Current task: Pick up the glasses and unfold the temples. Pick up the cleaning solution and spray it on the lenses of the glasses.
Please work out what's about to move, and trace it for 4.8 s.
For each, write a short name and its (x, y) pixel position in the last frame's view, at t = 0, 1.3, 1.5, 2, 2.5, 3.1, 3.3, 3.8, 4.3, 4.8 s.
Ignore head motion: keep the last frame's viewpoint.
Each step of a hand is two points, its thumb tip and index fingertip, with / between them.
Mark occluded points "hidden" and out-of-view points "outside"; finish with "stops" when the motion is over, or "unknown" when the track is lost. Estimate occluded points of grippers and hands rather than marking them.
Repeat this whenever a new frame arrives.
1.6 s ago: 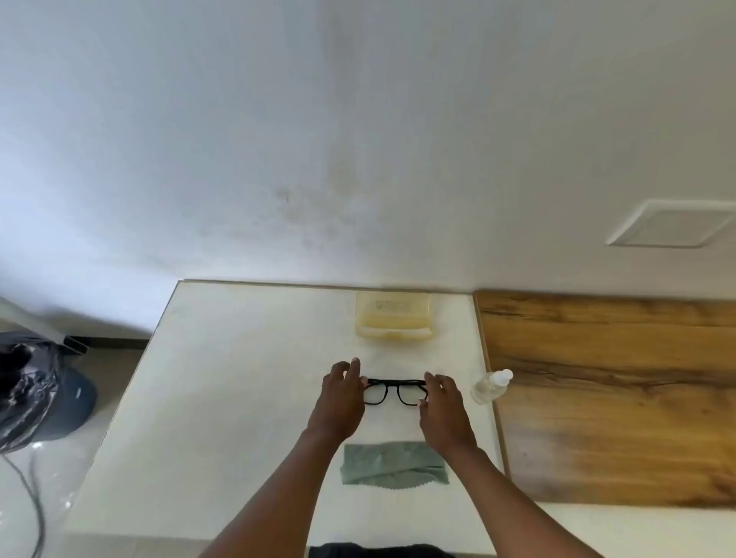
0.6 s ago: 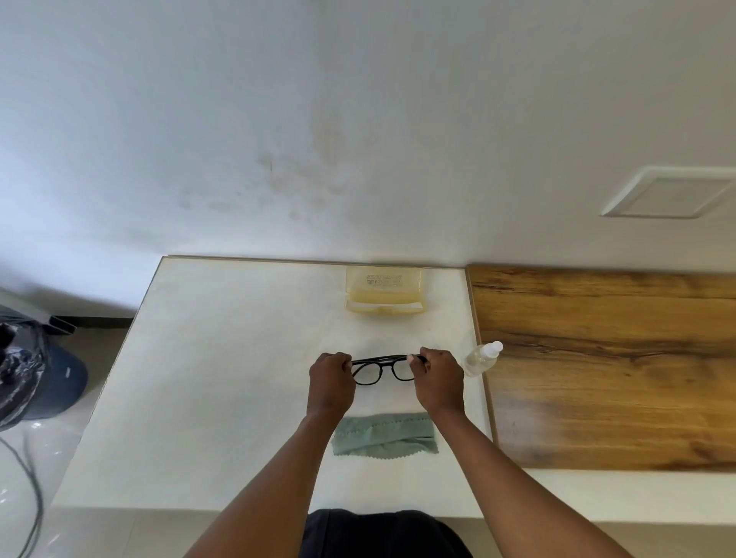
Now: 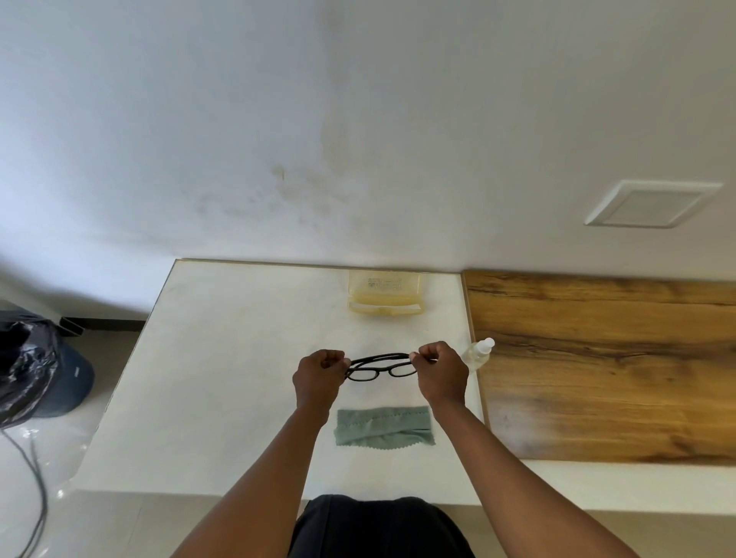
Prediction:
black-framed glasses: (382, 367) (371, 360) (371, 360) (379, 360) (377, 362) (379, 360) (384, 353) (386, 344) (386, 339) (392, 335)
left hand: (346, 362)/(345, 358) (334, 354)/(336, 350) (331, 349)/(332, 347) (336, 351)/(336, 349) (330, 354)/(331, 356) (336, 346)/(335, 336) (340, 342)/(345, 336) (342, 339)/(344, 331) (342, 334)/(344, 330) (348, 332)/(350, 330)
right hand: (414, 354)/(419, 355) (406, 361)/(407, 360) (407, 361)/(408, 360) (415, 361)/(410, 354) (422, 340)/(419, 339) (426, 334)/(426, 330) (433, 332)/(428, 328) (433, 322)/(429, 325) (437, 329)/(428, 338) (464, 373)/(494, 374)

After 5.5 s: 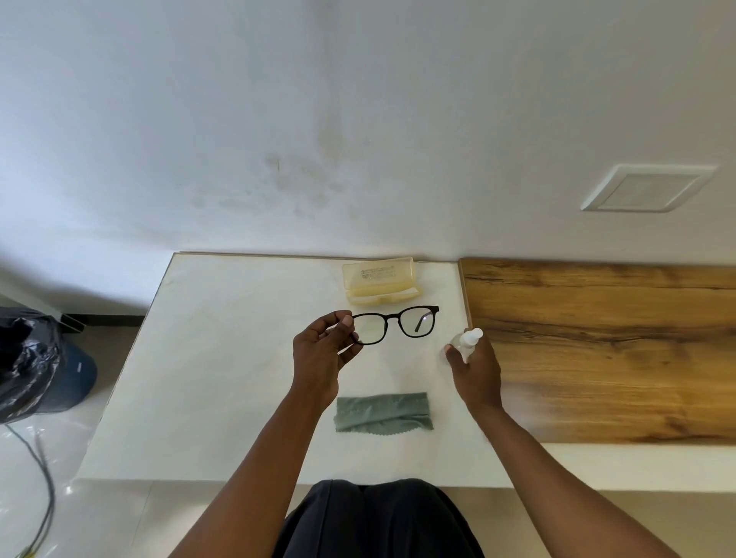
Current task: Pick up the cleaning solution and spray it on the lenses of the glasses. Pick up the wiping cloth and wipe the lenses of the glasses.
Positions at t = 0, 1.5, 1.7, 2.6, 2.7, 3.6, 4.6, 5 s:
small clear spray bottle: (465, 344) (380, 371) (384, 372) (459, 359) (465, 354) (473, 347) stops
left hand: (351, 319)/(352, 315) (351, 325)/(352, 323) (350, 327)/(352, 325) (348, 322)/(349, 319) (347, 320)/(349, 317) (345, 321)/(345, 318) (342, 327)/(342, 324) (341, 329)/(341, 326)
right hand: (448, 351)/(461, 337) (366, 372)/(379, 328) (372, 372)/(384, 329) (443, 360)/(462, 321) (451, 356)/(471, 317) (460, 350)/(486, 330) (423, 390)/(425, 381) (420, 396)/(417, 390)

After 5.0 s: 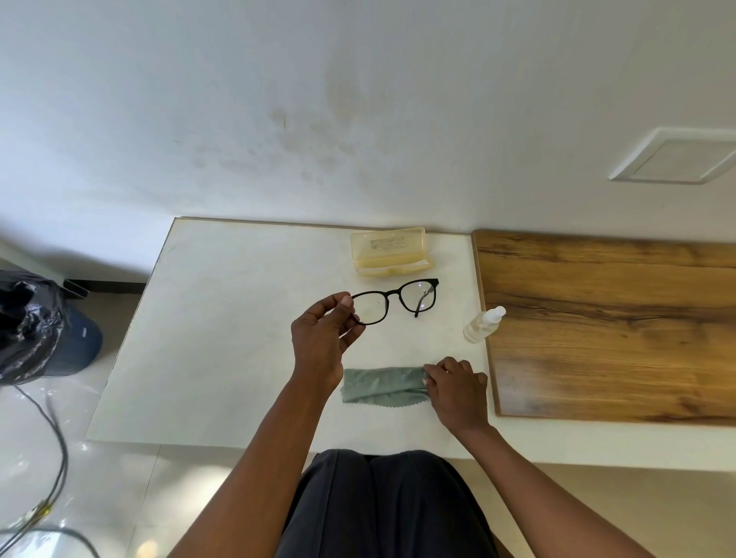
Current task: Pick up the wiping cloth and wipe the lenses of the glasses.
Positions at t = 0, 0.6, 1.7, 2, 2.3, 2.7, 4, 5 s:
black-framed glasses: (393, 296) (398, 295) (423, 293) (424, 295) (419, 290) (424, 291) (420, 289) (429, 292)
green wiping cloth: (388, 385) (392, 389) (402, 361) (400, 356) (403, 332) (409, 321) (430, 323) (420, 318)
left hand: (350, 300)/(351, 297) (355, 299)/(355, 295) (375, 305)/(377, 301) (376, 306)/(378, 302) (372, 299)/(374, 298) (374, 299)/(382, 295) (369, 292)/(376, 291) (377, 296)/(386, 295)
right hand: (429, 370)/(425, 364) (427, 369)/(426, 375) (401, 298)/(406, 301) (405, 311)/(409, 302) (405, 338)/(410, 302) (403, 337)/(397, 292) (432, 344)/(418, 293) (422, 336)/(408, 287)

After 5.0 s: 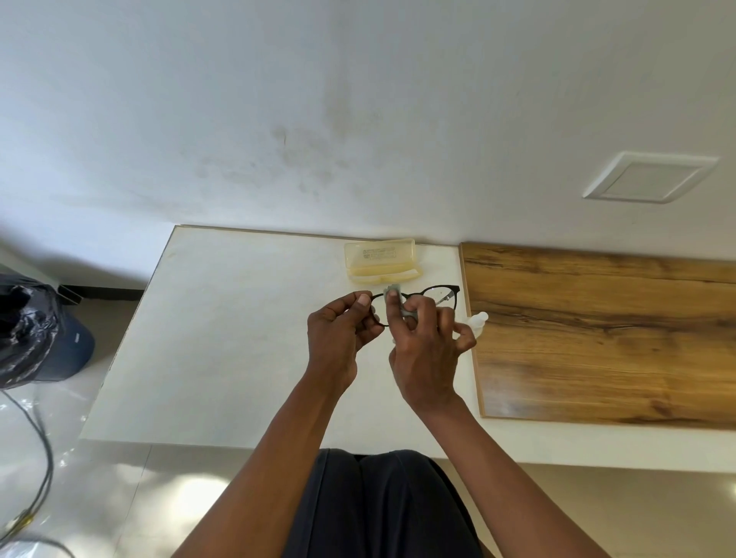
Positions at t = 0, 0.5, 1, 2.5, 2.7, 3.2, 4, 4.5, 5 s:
black-framed glasses: (415, 296) (411, 297) (415, 300) (405, 303) (400, 301) (403, 302) (399, 305) (398, 309) (390, 306)
green wiping cloth: (404, 312) (405, 326) (390, 316) (413, 318) (422, 334) (430, 334) (425, 309) (446, 311) (438, 325)
left hand: (367, 298)/(376, 298) (362, 297)/(370, 297) (366, 303)/(375, 302) (359, 303)/(364, 304) (361, 304)/(359, 301) (362, 307)/(360, 303) (357, 310)/(358, 306) (355, 314)/(357, 310) (349, 312)/(351, 308)
right hand: (409, 338)/(396, 291) (416, 357)/(401, 309) (397, 348)/(383, 298) (420, 354)/(404, 300) (441, 338)/(434, 284) (446, 334)/(437, 288) (435, 343)/(420, 292) (459, 341)/(443, 290) (453, 349)/(437, 302)

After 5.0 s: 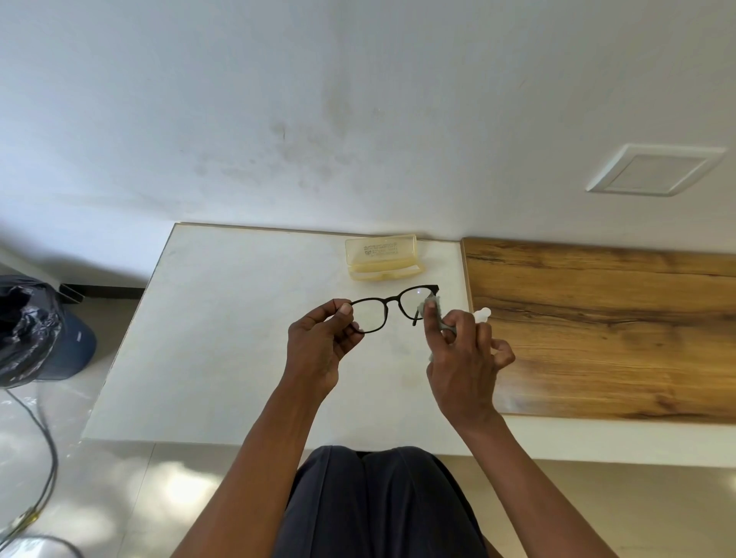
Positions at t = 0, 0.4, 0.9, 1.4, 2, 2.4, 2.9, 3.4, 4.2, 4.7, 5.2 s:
black-framed glasses: (392, 303) (398, 301) (392, 303) (391, 301) (401, 304) (400, 304) (400, 304) (396, 303) (384, 304) (380, 299) (377, 305)
green wiping cloth: (440, 321) (430, 302) (447, 310) (428, 323) (430, 313) (456, 317) (431, 318) (447, 311) (439, 317) (421, 339) (396, 365)
left hand: (351, 308)/(353, 305) (355, 307)/(357, 304) (349, 310)/(351, 308) (349, 307)/(351, 304) (356, 308)/(360, 305) (357, 309)/(360, 306) (357, 308)/(360, 306) (353, 308)/(355, 304) (342, 307)/(344, 304) (339, 303)/(340, 299) (336, 310)/(338, 307)
right hand: (456, 345)/(439, 298) (447, 326)/(425, 282) (461, 340)/(442, 287) (443, 348)/(424, 301) (446, 338)/(423, 293) (468, 349)/(450, 295) (440, 346)/(421, 298) (457, 345)/(441, 289) (453, 340)/(436, 294) (432, 355)/(421, 319) (387, 369)/(382, 372)

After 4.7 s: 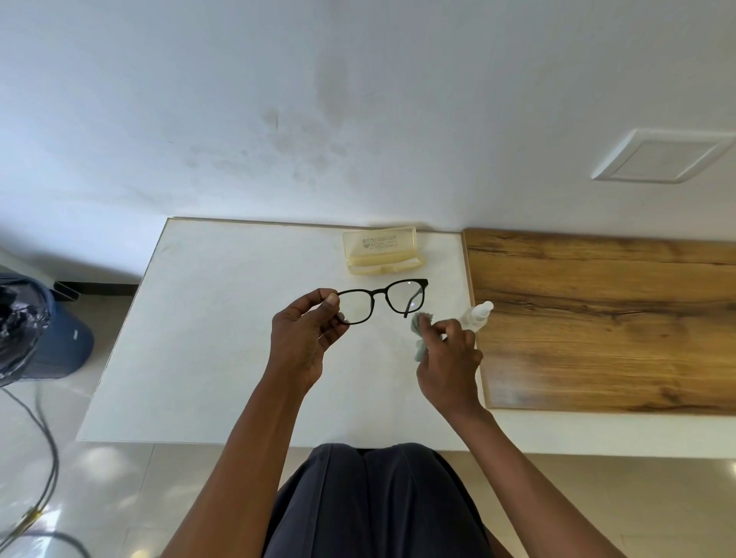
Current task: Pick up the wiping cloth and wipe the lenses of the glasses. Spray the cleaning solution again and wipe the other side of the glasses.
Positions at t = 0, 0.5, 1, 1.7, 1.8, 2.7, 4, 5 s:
black-framed glasses: (379, 295) (376, 301) (378, 326) (368, 348) (366, 350) (395, 338) (383, 319) (396, 308)
small clear spray bottle: (475, 318) (475, 318) (475, 318) (475, 318) (475, 318) (475, 318) (462, 322) (393, 336)
green wiping cloth: (422, 336) (397, 362) (405, 373) stops
left hand: (337, 299)/(338, 295) (334, 306)/(336, 304) (334, 327)/(337, 322) (327, 346)/(332, 333) (328, 345)/(332, 332) (389, 344)/(394, 323) (337, 313)/(336, 298) (354, 309)/(350, 292)
right hand: (434, 351)/(422, 315) (388, 365)/(383, 368) (437, 322)/(433, 329) (436, 302)/(434, 299) (434, 297)/(432, 293) (401, 311)/(401, 308) (451, 328)/(468, 314) (387, 356)/(386, 310)

